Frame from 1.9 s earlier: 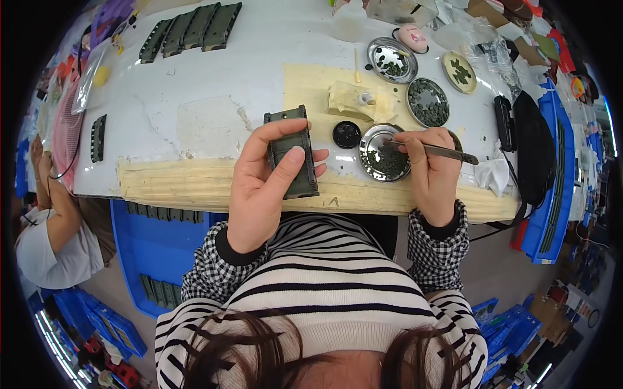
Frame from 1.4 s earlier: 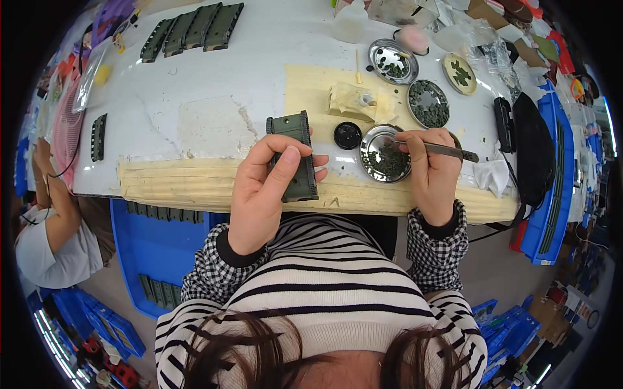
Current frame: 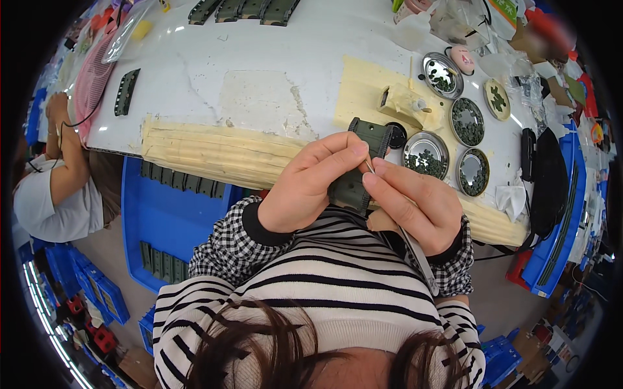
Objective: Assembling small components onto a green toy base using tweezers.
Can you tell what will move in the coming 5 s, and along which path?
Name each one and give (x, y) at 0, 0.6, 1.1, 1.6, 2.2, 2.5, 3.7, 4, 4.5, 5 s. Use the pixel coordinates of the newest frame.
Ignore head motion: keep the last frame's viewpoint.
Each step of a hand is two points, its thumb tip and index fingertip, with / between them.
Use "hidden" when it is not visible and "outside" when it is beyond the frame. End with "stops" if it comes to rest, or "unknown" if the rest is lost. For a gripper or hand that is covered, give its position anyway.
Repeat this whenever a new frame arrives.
green toy tank base: (359, 165) (329, 137) (323, 144) (323, 140) (332, 144) (330, 145) (334, 148) (337, 147) stops
metal tweezers: (404, 231) (457, 172) (442, 160) (471, 201) (452, 191) (448, 192) (444, 196) (442, 212) (442, 215) (432, 223)
left hand: (356, 141)/(365, 164) (340, 147)/(321, 92) (336, 145)/(333, 112) (330, 135)/(330, 109) (335, 139)/(339, 113) (334, 139)/(338, 113) (339, 143)/(340, 116) (336, 142)/(345, 113) stops
right hand: (370, 215)/(372, 177) (427, 150)/(418, 142) (413, 142)/(408, 136) (444, 177)/(427, 169) (413, 173)/(398, 163) (408, 173)/(395, 162) (405, 177)/(396, 166) (410, 202)/(401, 173) (402, 201)/(403, 173) (397, 193)/(398, 171)

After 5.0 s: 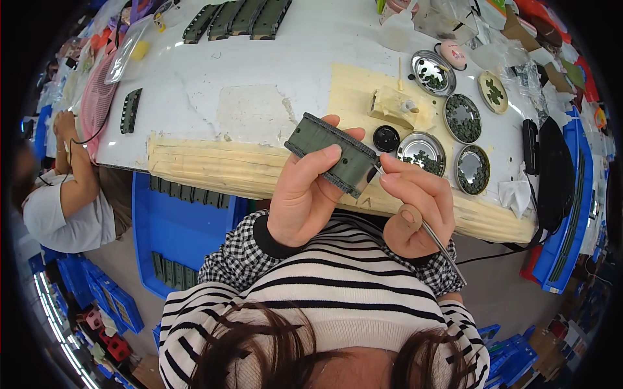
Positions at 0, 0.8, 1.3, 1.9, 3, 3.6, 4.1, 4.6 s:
green toy tank base: (332, 154) (327, 154) (328, 154) (324, 156) (335, 158) (374, 182) (366, 183) (367, 184)
metal tweezers: (424, 225) (422, 226) (422, 226) (403, 356) (456, 177) (454, 173) (421, 235) (409, 235)
left hand: (329, 149)/(334, 119) (324, 151)/(328, 117) (324, 150)/(331, 120) (315, 154)/(325, 117) (341, 159)/(336, 119) (375, 159)/(382, 183) (358, 150)/(365, 176) (359, 153)/(372, 173)
right hand: (388, 197)/(385, 175) (384, 199)/(380, 179) (383, 200)/(379, 180) outside/(395, 367) (431, 162)/(429, 158) (438, 161)/(410, 162) (377, 236)/(381, 187) (370, 231)/(374, 190)

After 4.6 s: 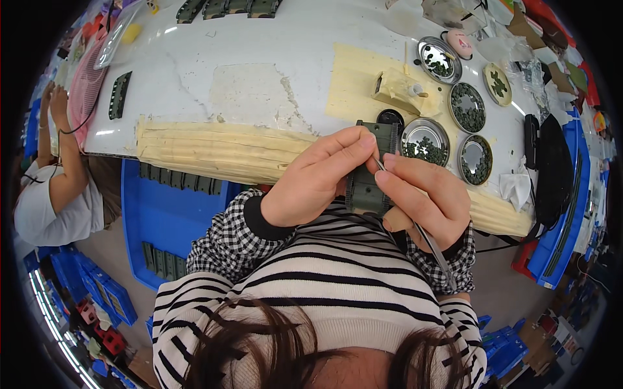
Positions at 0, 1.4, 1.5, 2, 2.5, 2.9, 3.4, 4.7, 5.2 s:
green toy tank base: (372, 169) (334, 131) (332, 129) (345, 121) (344, 122) (346, 123) (345, 121) (349, 99) (361, 112)
metal tweezers: (417, 225) (443, 145) (450, 150) (429, 203) (421, 203) (420, 210) (414, 211) (430, 226) (421, 227)
left hand: (364, 136)/(377, 157) (325, 135)/(326, 83) (322, 131)/(324, 81) (332, 122)/(332, 79) (331, 121)/(329, 82) (331, 124)/(331, 81) (333, 122)/(332, 76) (298, 66)/(334, 66) (304, 73)/(343, 70)
right hand: (374, 219)/(381, 176) (418, 127)/(410, 124) (427, 131)/(416, 125) (392, 183)/(380, 164) (381, 184)/(375, 164) (378, 187)/(376, 166) (376, 206)/(380, 166) (381, 219)/(399, 166) (385, 201)/(390, 159)

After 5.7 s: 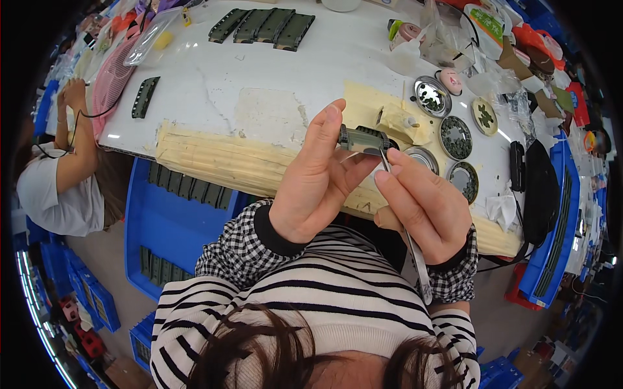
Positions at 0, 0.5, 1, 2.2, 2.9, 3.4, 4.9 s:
green toy tank base: (365, 141) (360, 143) (358, 142) (352, 121) (382, 221) (360, 182) (363, 177)
metal tweezers: (407, 230) (410, 236) (409, 234) (457, 204) (445, 224) (474, 147) (416, 205)
left hand: (321, 108)/(348, 106) (314, 108)/(347, 102) (310, 109)/(343, 99) (311, 96)/(341, 102) (354, 198)/(382, 173) (362, 199)/(372, 159) (358, 165)/(375, 175)
right hand: (383, 209)/(387, 174) (374, 222)/(388, 179) (373, 221)/(385, 177) (427, 203)/(432, 168) (386, 249)/(431, 211) (476, 141)/(476, 137) (374, 179)/(380, 165)

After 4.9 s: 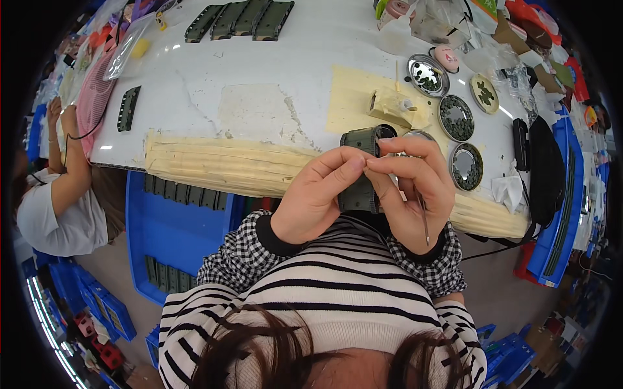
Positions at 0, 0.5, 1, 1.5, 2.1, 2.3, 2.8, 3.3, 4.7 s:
metal tweezers: (420, 197) (393, 235) (422, 189) (410, 198) (412, 215) (466, 187) (486, 171) (475, 161) (423, 216)
left hand: (353, 158)/(373, 166) (352, 164)/(359, 180) (358, 184)/(339, 110) (360, 190)/(350, 121) (364, 191)/(356, 128) (357, 184)/(348, 122) (364, 188)/(357, 127) (365, 188)/(355, 127) (367, 165)/(378, 165)
right hand: (372, 171)/(377, 157) (380, 194)/(372, 172) (394, 148)/(399, 138) (396, 156)/(398, 144) (401, 175)/(394, 150) (439, 160)/(444, 146) (478, 161)/(481, 154) (470, 159)/(471, 149) (397, 179)/(386, 151)

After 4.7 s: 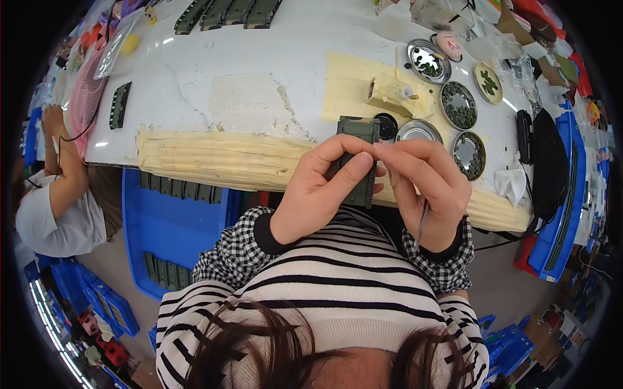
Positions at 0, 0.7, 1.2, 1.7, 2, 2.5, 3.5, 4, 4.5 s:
green toy tank base: (355, 161) (356, 161) (358, 168) (359, 167) (364, 168) (359, 160) (342, 163) (350, 180) (350, 182)
metal tweezers: (424, 212) (418, 217) (412, 195) (406, 208) (408, 214) (468, 167) (441, 133) (469, 163) (466, 162)
thin glue applicator stick: (415, 96) (415, 96) (415, 96) (415, 96) (415, 96) (415, 96) (415, 96) (422, 125) (416, 125)
left hand: (365, 157)/(376, 156) (364, 164)/(375, 162) (358, 177)/(369, 122) (357, 178)/(372, 124) (359, 182)/(375, 126) (357, 171)/(361, 125) (330, 140)/(354, 119) (342, 150)/(380, 135) (344, 151)/(377, 135)
right hand: (396, 171)/(385, 143) (386, 170)/(390, 160) (382, 149)/(387, 136) (387, 163)/(383, 141) (393, 166)/(382, 143) (435, 124)/(437, 112) (421, 105)/(426, 90) (449, 120)/(433, 116) (443, 120)/(428, 116)

